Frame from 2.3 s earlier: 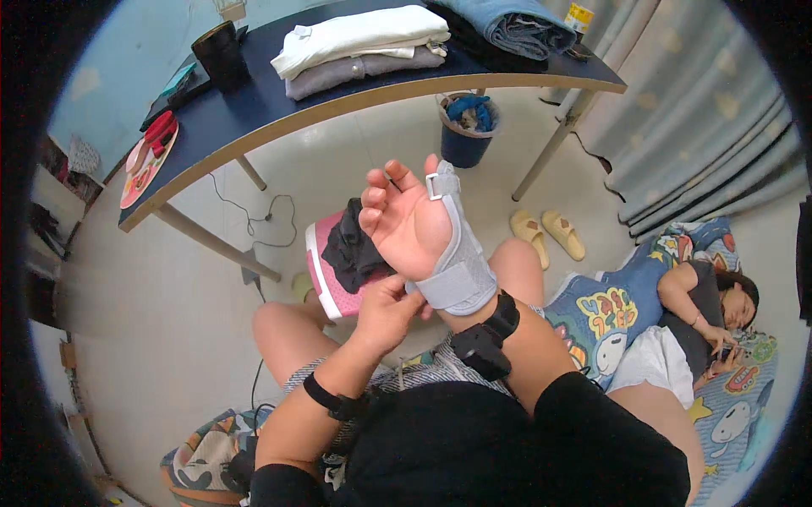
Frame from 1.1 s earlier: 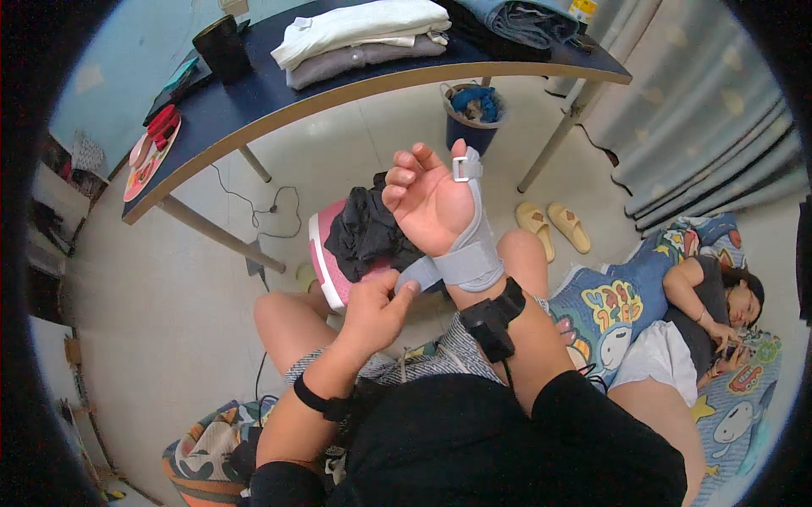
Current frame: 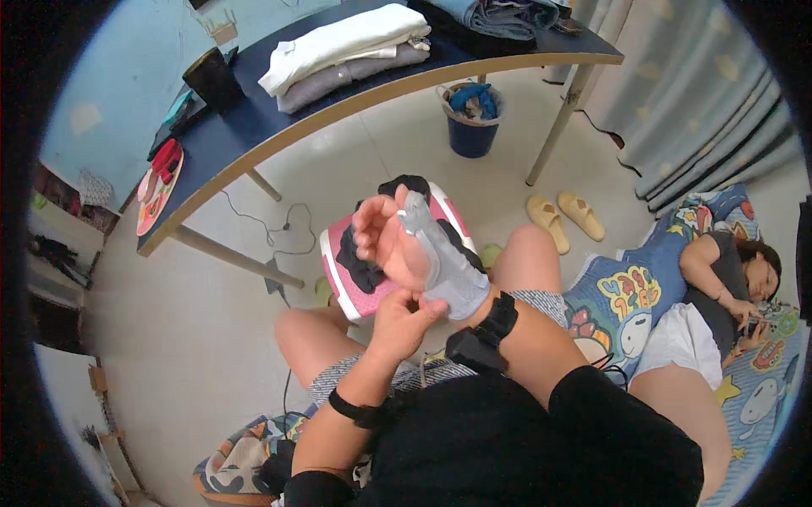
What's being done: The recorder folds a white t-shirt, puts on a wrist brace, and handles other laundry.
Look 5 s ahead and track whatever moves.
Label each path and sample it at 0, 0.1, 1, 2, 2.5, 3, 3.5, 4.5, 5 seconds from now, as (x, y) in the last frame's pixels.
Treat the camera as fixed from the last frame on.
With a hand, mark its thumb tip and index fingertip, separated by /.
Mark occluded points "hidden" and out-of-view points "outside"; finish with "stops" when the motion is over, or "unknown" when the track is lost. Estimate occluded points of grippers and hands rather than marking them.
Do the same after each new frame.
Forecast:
dark gray t-shirt: (360, 260) (360, 260) (360, 260) (367, 256) (372, 234) (423, 214) (378, 198) (203, 211) (293, 234)
left hand: (443, 299)/(435, 300) (453, 311)/(438, 278) (379, 338)/(364, 314) outside (313, 340)/(298, 326) (327, 241)/(322, 237) (262, 277)/(249, 236) (258, 97)/(280, 84) (202, 253)/(203, 227)
right hand: (405, 187)/(367, 219) (396, 197)/(344, 238) (390, 304)/(374, 266) (446, 263)/(436, 256) (431, 265)/(424, 243) (543, 168)/(506, 160) (580, 77)/(519, 64) (434, 347)/(386, 271) (488, 196)/(515, 167)

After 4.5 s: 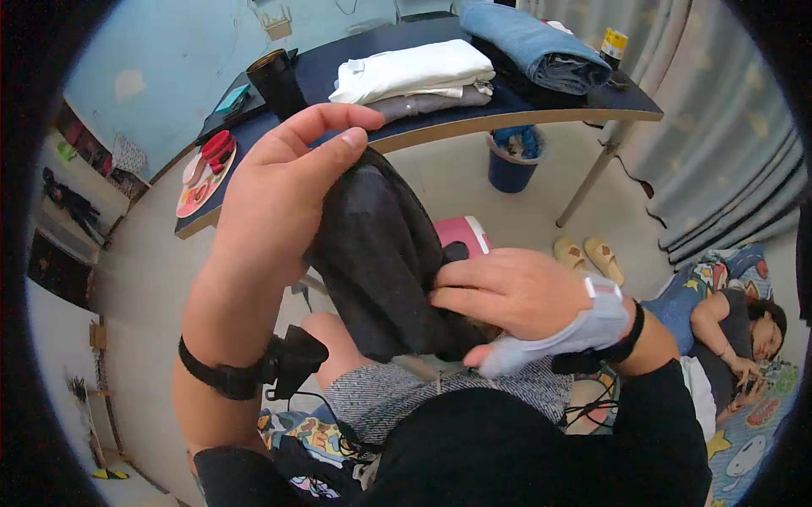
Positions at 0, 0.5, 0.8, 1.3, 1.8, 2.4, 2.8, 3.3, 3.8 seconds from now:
dark gray t-shirt: (381, 260) (392, 266) (413, 232) (462, 259) (554, 266) (474, 285) (436, 231) (384, 173) (308, 311)
left hand: (361, 133)/(378, 123) (267, 255)/(270, 230) (228, 203)/(235, 202) (291, 214)/(292, 203) (474, 301)/(471, 302) (391, 294)/(377, 285) (259, 205)/(247, 198) (122, 130)/(121, 87) (234, 180)/(195, 185)
right hand: (474, 368)/(444, 301) (530, 245)/(555, 221) (586, 186)/(616, 173) (599, 195)/(638, 176) (608, 170)/(603, 176) (568, 233)/(572, 227) (631, 167)/(648, 170) (648, 122)/(640, 89) (459, 299)/(440, 264)

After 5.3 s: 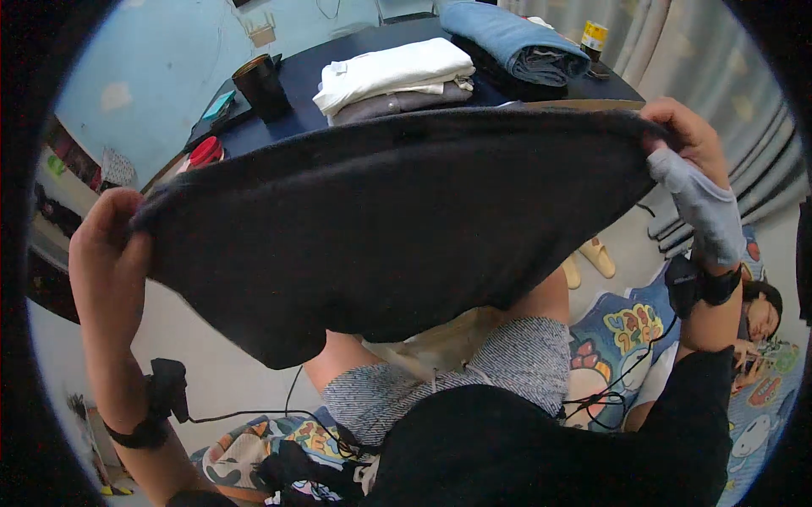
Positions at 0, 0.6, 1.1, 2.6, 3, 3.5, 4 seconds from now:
dark gray t-shirt: (387, 222) (418, 336) (415, 398) (464, 350) (462, 316) (400, 116) (433, 300)
left hand: (135, 238)/(142, 203) (247, 355)/(235, 314) (215, 426)/(205, 444) (222, 496)/(177, 450) (259, 403)/(278, 380) (124, 195)/(120, 149) (350, 393)/(357, 378)
right hand: (647, 142)/(639, 123) (611, 351)/(581, 307) (573, 455)/(541, 440) (648, 250)/(649, 230) (676, 197)/(666, 196) (674, 40)/(662, 21) (569, 352)/(561, 343)

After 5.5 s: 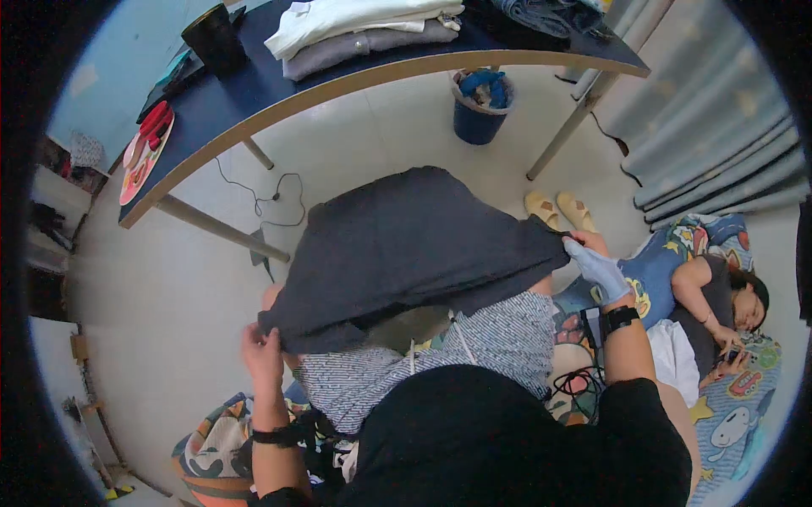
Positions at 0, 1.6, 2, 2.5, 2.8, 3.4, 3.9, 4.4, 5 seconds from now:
dark gray t-shirt: (412, 251) (393, 239) (379, 219) (395, 98) (486, 215) (584, 144) (215, 137) (345, 419) (363, 438)
left hand: (273, 332)/(264, 326) (290, 277)/(290, 272) (216, 224)/(196, 219) unknown
right hand: (567, 243)/(565, 241) (441, 312)/(444, 297) (540, 223)/(550, 207) unknown

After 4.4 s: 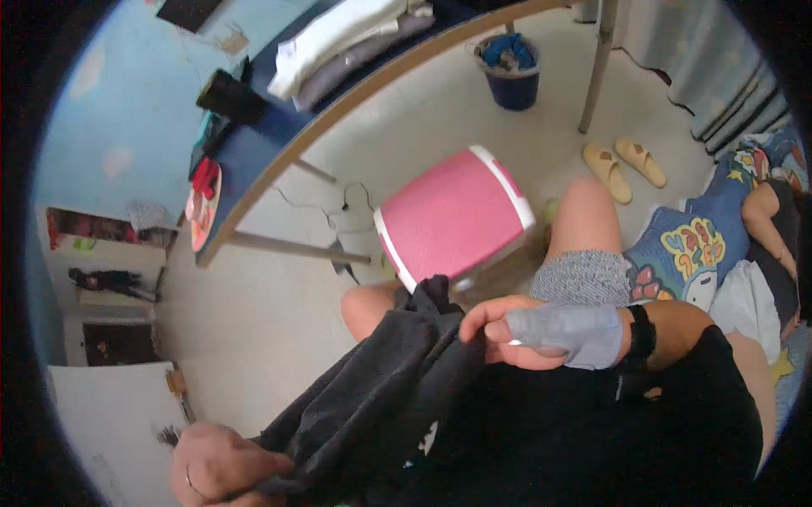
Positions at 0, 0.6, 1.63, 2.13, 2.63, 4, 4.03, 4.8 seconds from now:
dark gray t-shirt: (381, 393) (413, 413) (402, 415) (326, 332) (93, 101) (380, 112) (393, 105) (573, 94)
left hand: outside/(266, 497) outside outside (196, 397)/(181, 396) unknown
right hand: (487, 339)/(454, 333) (474, 361)/(454, 349) (468, 354)/(458, 360) (605, 100)/(508, 150) unknown

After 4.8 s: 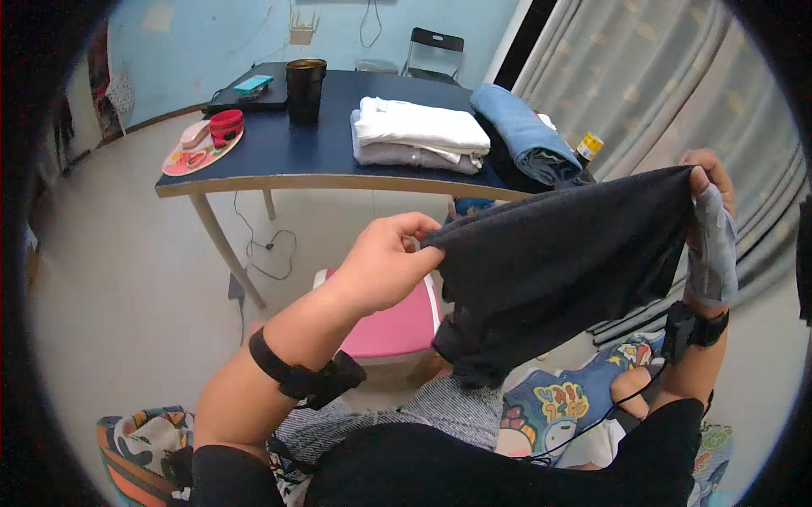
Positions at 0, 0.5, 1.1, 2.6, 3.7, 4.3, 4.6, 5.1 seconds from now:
dark gray t-shirt: (558, 266) (523, 281) (501, 327) (410, 339) (396, 416) (390, 426) (379, 428) (379, 432)
left hand: (437, 255)/(441, 243) (411, 253)/(418, 237) (408, 292)/(413, 289) (224, 327)/(232, 283) outside outside outside outside
right hand: (695, 166)/(683, 165) (675, 196)/(667, 202) (639, 281)/(632, 262) (540, 352)/(543, 334) (467, 437)/(450, 417) (400, 398)/(394, 386) (423, 384)/(420, 380) (394, 395)/(366, 382)

